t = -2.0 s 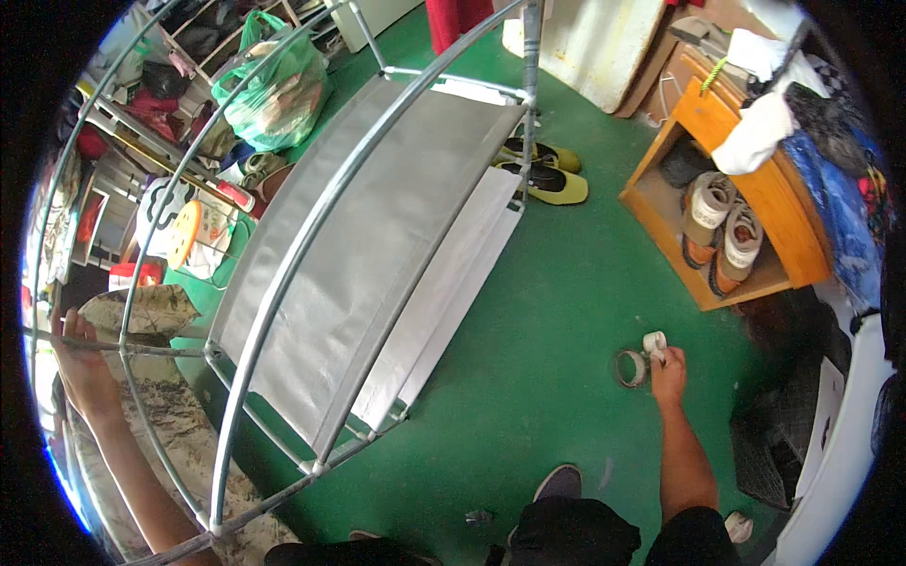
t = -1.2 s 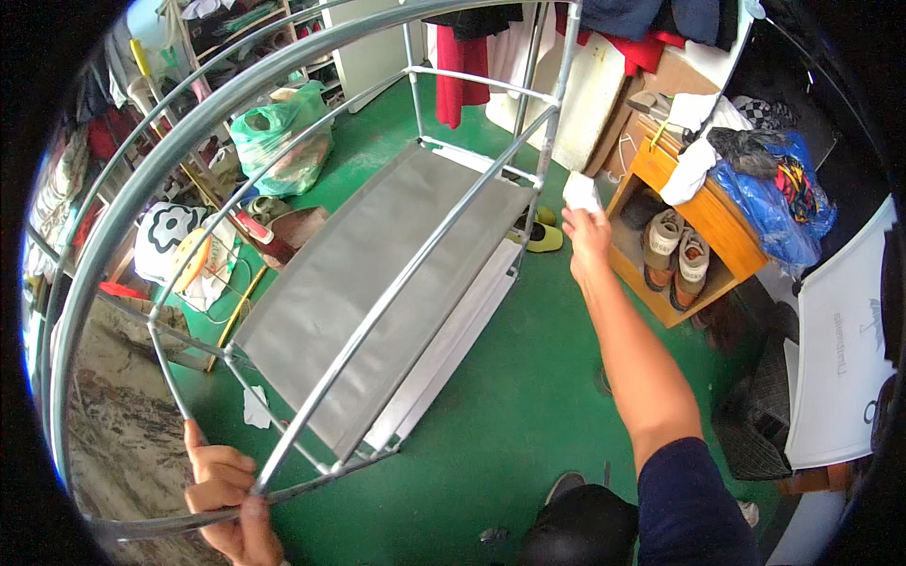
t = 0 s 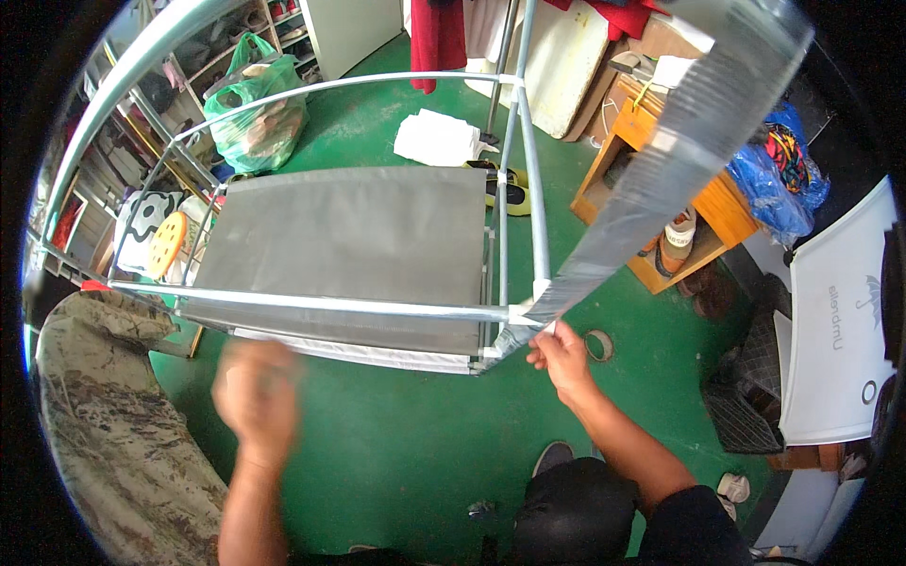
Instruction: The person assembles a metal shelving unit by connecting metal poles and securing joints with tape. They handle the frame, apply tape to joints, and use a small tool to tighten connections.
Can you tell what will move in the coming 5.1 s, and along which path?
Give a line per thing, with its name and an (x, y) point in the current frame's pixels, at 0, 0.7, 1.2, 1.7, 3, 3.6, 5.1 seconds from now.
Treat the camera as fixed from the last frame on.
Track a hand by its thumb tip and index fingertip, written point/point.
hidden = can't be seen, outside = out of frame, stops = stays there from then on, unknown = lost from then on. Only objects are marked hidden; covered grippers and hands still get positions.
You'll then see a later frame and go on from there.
metal shelving unit with fabric shelves: (354, 255) (369, 239) (368, 251) (373, 246) (377, 249) (376, 248) (390, 246)
roll of clear tape: (548, 328) (534, 366) (593, 335) stops
left hand: (279, 364)/(273, 357) (499, 342)/(489, 337) (493, 342)/(480, 344) (489, 350)/(456, 348) (487, 371)/(475, 350) (520, 370)/(488, 352) (502, 357)/(468, 342)
right hand: (538, 334)/(533, 331) (538, 372)/(534, 371) (531, 356)/(533, 338) (499, 376)/(510, 347) (500, 371)/(513, 358) (495, 376)/(507, 354) (503, 368)/(527, 335)

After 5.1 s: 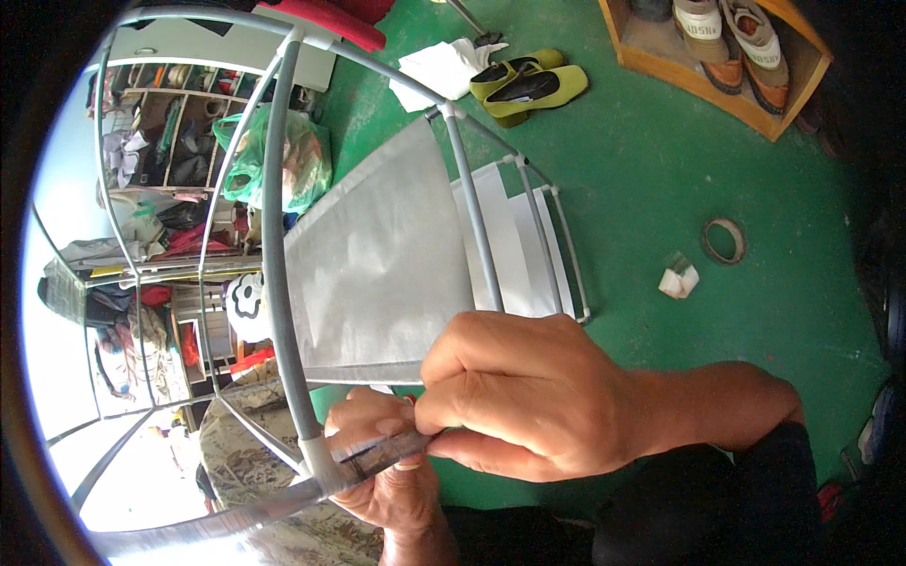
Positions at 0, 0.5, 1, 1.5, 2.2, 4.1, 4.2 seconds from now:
metal shelving unit with fabric shelves: (371, 272) (376, 266) (352, 268) (380, 259) (378, 250) (278, 246) (278, 246)
roll of clear tape: (678, 280) (678, 280) (678, 280) (678, 280) (673, 285) (510, 469) (505, 468)
left hand: (414, 454)/(394, 424) (432, 480)/(411, 443) (432, 479)/(408, 437) (376, 501)/(363, 485) (287, 441)/(277, 409) (444, 339)/(423, 309) (441, 342)/(415, 314)
right hand: (446, 448)/(447, 418) (461, 449)/(470, 409) (464, 303)/(490, 288) (474, 368)/(482, 343) (680, 269)/(693, 240) (544, 384)/(547, 354) (543, 380)/(545, 350)

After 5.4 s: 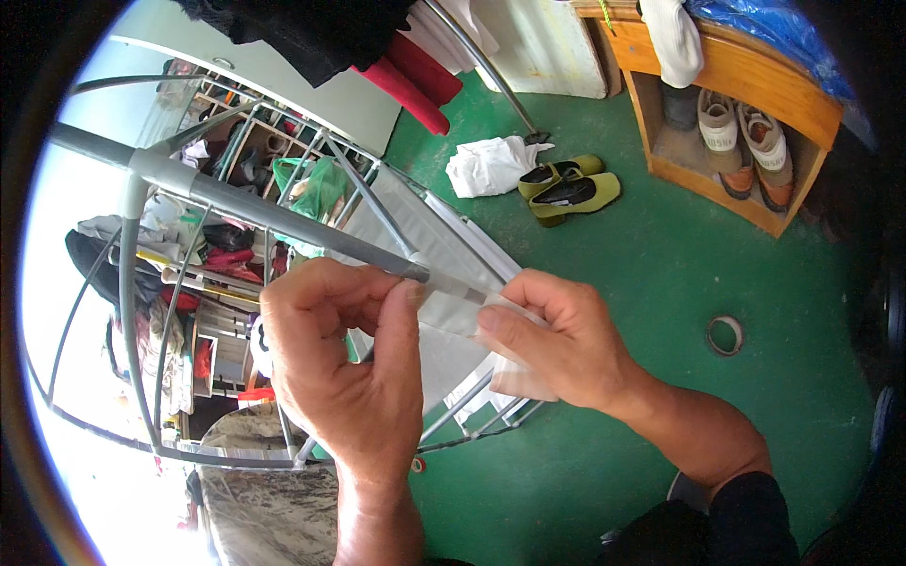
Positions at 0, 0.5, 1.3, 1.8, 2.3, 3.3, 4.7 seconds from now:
roll of clear tape: (518, 348) (523, 341) (540, 353) (535, 322) (541, 322) (542, 308) (546, 333)
left hand: (408, 283)/(357, 275) (415, 266)/(349, 254) (393, 312)/(340, 314) (405, 281)/(394, 257) (392, 280)/(385, 260) (378, 270)/(333, 247) (466, 316)/(472, 315)
right hand: (486, 319)/(489, 327) (484, 317)/(493, 335) (508, 347)/(517, 345) (489, 310)/(494, 312) (480, 313)/(494, 313) (479, 302)/(491, 306) (734, 446)/(751, 437)

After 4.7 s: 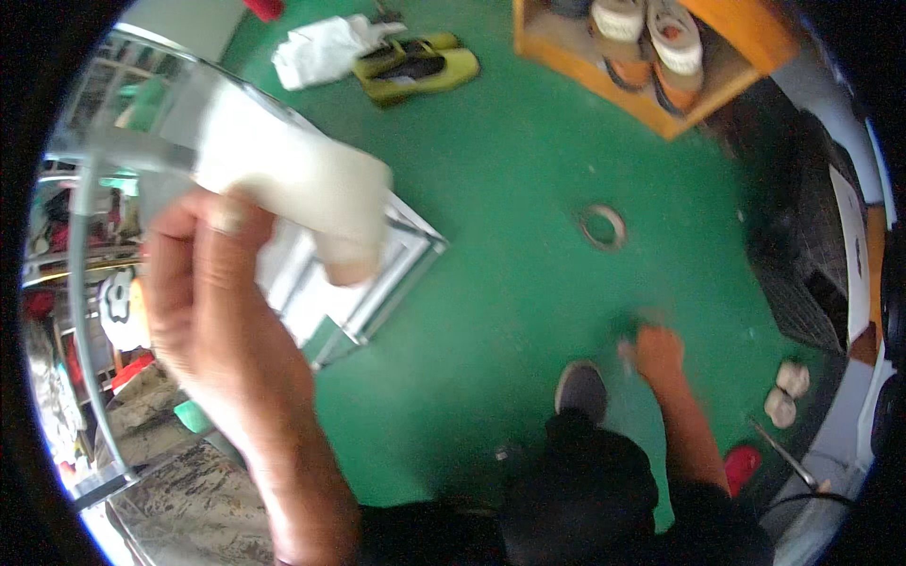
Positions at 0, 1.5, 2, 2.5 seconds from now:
thin metal cutter blade: (626, 358) (249, 148) (210, 168) (256, 116)
left hand: (220, 208)/(236, 206) (292, 191)/(305, 190) (309, 198)/(314, 201) (313, 202)/(321, 224)
right hand: (623, 349)/(641, 340) (375, 103)/(287, 68) (321, 130)/(241, 96) (388, 61)/(311, 21)

